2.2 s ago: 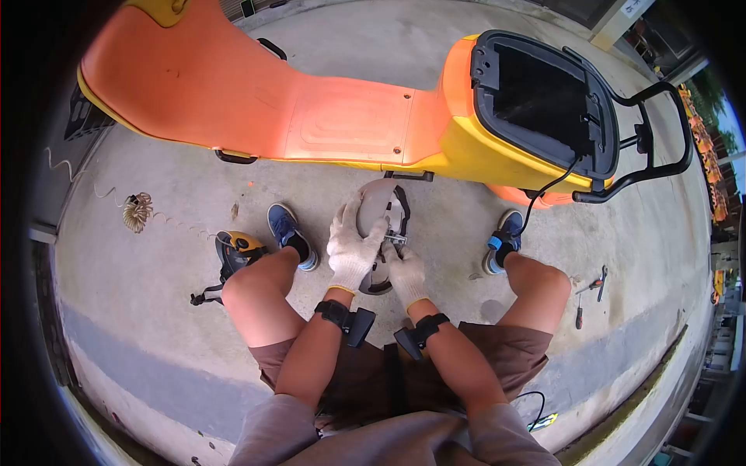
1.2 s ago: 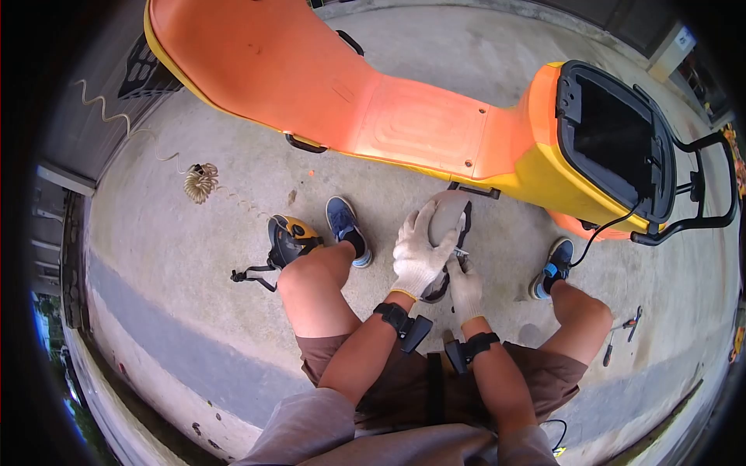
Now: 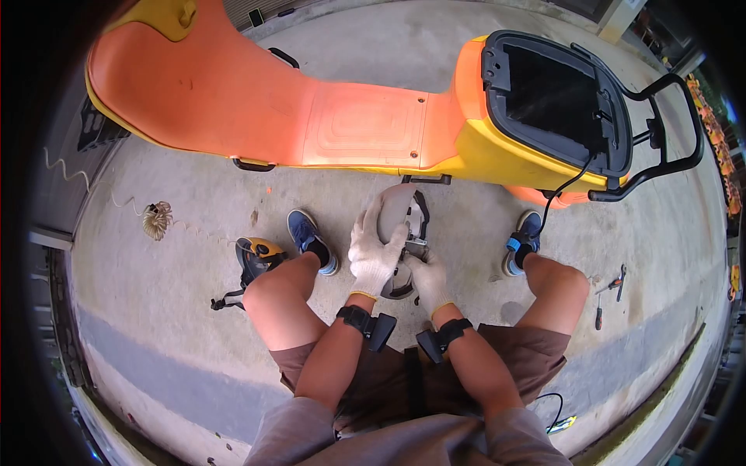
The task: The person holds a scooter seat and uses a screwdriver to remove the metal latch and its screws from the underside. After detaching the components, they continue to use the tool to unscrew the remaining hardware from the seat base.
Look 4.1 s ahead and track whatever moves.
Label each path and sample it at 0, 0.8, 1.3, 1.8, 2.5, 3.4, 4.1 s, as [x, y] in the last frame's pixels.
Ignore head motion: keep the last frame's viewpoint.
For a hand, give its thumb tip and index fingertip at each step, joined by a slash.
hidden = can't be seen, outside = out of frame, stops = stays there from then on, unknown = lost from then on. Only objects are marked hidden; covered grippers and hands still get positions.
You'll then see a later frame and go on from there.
small metal hand tool: [418, 283] [418, 285] [422, 284] [415, 285] [417, 293] [429, 235] hidden
right hand: [407, 247]/[406, 249] [407, 248]/[406, 251] [409, 248]/[411, 252] [408, 248]/[411, 256] [406, 261]/[404, 261] [413, 231]/[418, 233] [410, 236]/[416, 240]

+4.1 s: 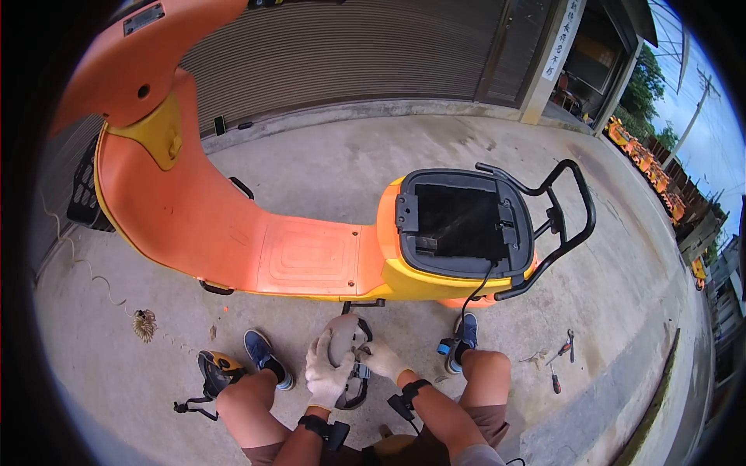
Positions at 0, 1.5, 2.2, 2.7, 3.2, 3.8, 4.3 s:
gray scooter seat with metal latch: [346, 359] [347, 356] [347, 358] [342, 357] [342, 357] [337, 356] [330, 360]
small metal hand tool: hidden hidden [381, 373] [383, 369] [365, 356] [361, 361] [368, 364]
left hand: [349, 357]/[327, 332] [365, 361]/[361, 342] [359, 361]/[357, 347] [332, 353]/[333, 347] [329, 353]/[331, 347] [327, 356]/[325, 350] [336, 368]/[332, 359]
right hand: [353, 353]/[360, 356] [360, 350]/[362, 351] [357, 352]/[356, 364] [377, 345]/[371, 341] [368, 356]/[363, 351] [358, 357]/[358, 356] [357, 361]/[366, 358]

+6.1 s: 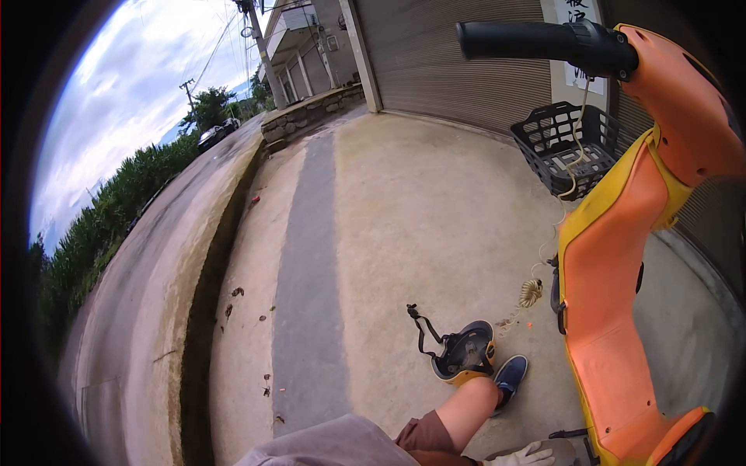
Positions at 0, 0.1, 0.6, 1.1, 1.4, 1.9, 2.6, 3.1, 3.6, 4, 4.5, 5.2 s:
gray scooter seat with metal latch: hidden outside [554, 461] [557, 461] [556, 459] [556, 459] [556, 448] [563, 453] [561, 452] [559, 452] [553, 464] outside
left hand: outside outside [546, 465]/[555, 462] [554, 459]/[561, 456] [554, 460]/[560, 456] [556, 459]/[563, 455] [551, 458]/[558, 452] outside/[557, 461] outside/[560, 457] outside/[557, 458] outside/[555, 462] outside
right hand: [563, 465]/[563, 461] [581, 464]/[576, 460] outside outside outside outside outside stops

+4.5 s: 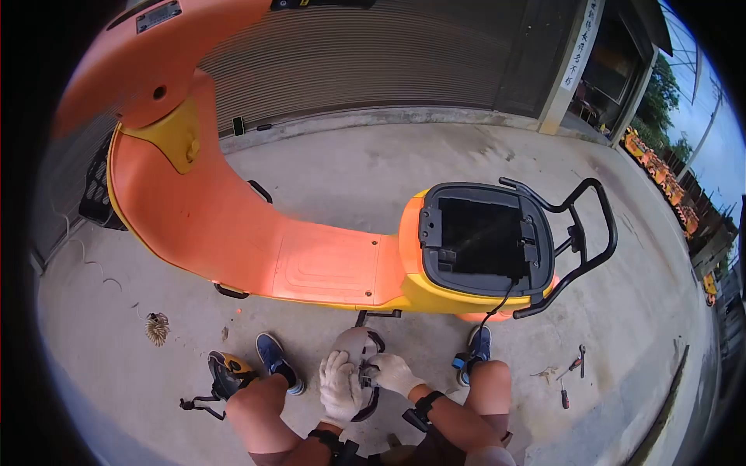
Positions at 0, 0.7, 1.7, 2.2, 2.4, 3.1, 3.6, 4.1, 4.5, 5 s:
small metal hand tool: [372, 368] [379, 362] [382, 365] [380, 364] [383, 361] [392, 350] [387, 352] [384, 361] stops
right hand: [370, 370]/[371, 365] [373, 367]/[375, 365] [372, 371]/[377, 367] [372, 370]/[375, 366] [371, 366]/[377, 365] [380, 350]/[377, 357] [380, 352]/[380, 361] [374, 361]/[375, 366] [374, 360]/[373, 363] [371, 365]/[372, 366]

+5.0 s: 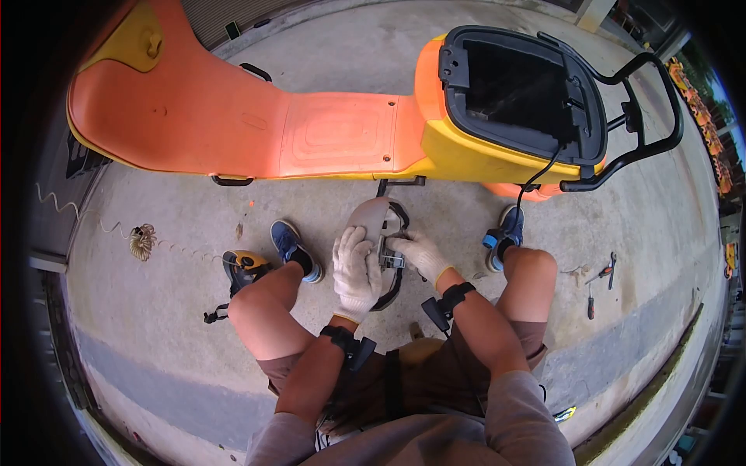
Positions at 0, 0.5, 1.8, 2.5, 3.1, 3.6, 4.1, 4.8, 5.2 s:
gray scooter seat with metal latch: [375, 253] [376, 253] [377, 254] [378, 254] [376, 237] [371, 238] [371, 236] [370, 240] [371, 245]
small metal hand tool: [403, 236] [403, 237] [403, 238] [417, 268] hidden hidden hidden hidden [412, 274]
left hand: [372, 256]/[369, 245] [372, 256]/[369, 245] [373, 257]/[370, 246] [373, 256]/[370, 246] [380, 258]/[368, 238] [392, 255]/[384, 234] [395, 256]/[388, 236] [400, 260]/[386, 235] [386, 262]/[379, 240]

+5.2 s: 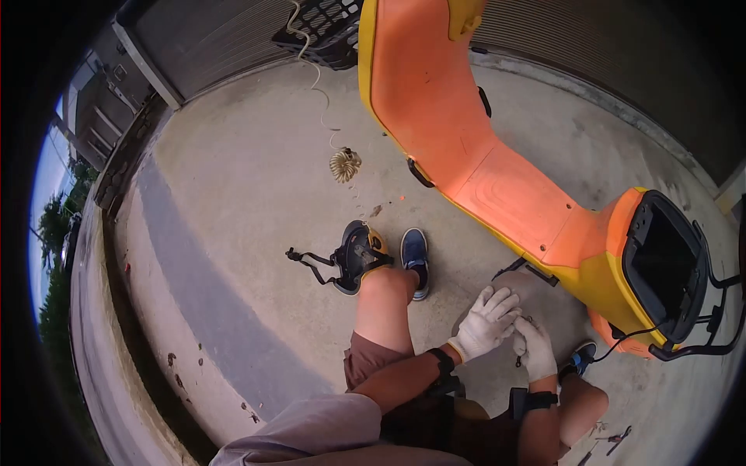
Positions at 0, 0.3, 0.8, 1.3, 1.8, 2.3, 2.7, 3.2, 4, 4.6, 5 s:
gray scooter seat with metal latch: [508, 310] [509, 314] [503, 315] [498, 313] [501, 312] [502, 322] [491, 313] [489, 312] [483, 315] [482, 308] [483, 330]
small metal hand tool: [520, 349] [528, 353] [529, 328] [521, 352] [513, 353] [506, 354] [501, 355] [504, 354] [513, 344] [518, 337] [521, 343]
left hand: [509, 330]/[517, 311] [513, 318]/[517, 308] [493, 297]/[492, 291] [501, 307]/[498, 300] [501, 310]/[498, 301] [517, 314]/[513, 302] [507, 322]/[517, 321] [508, 344]/[498, 356] [491, 323]/[491, 334] [486, 313]/[488, 321] [486, 332]/[489, 336]
right hand: [519, 320]/[519, 325] [526, 318]/[521, 323] [528, 323]/[518, 326] [521, 324]/[515, 322] [514, 333]/[512, 335] [483, 304]/[481, 309] [513, 320]/[507, 319] [504, 323]/[498, 324] [501, 333]/[498, 333] [512, 337]/[508, 338] [519, 339]/[512, 340]

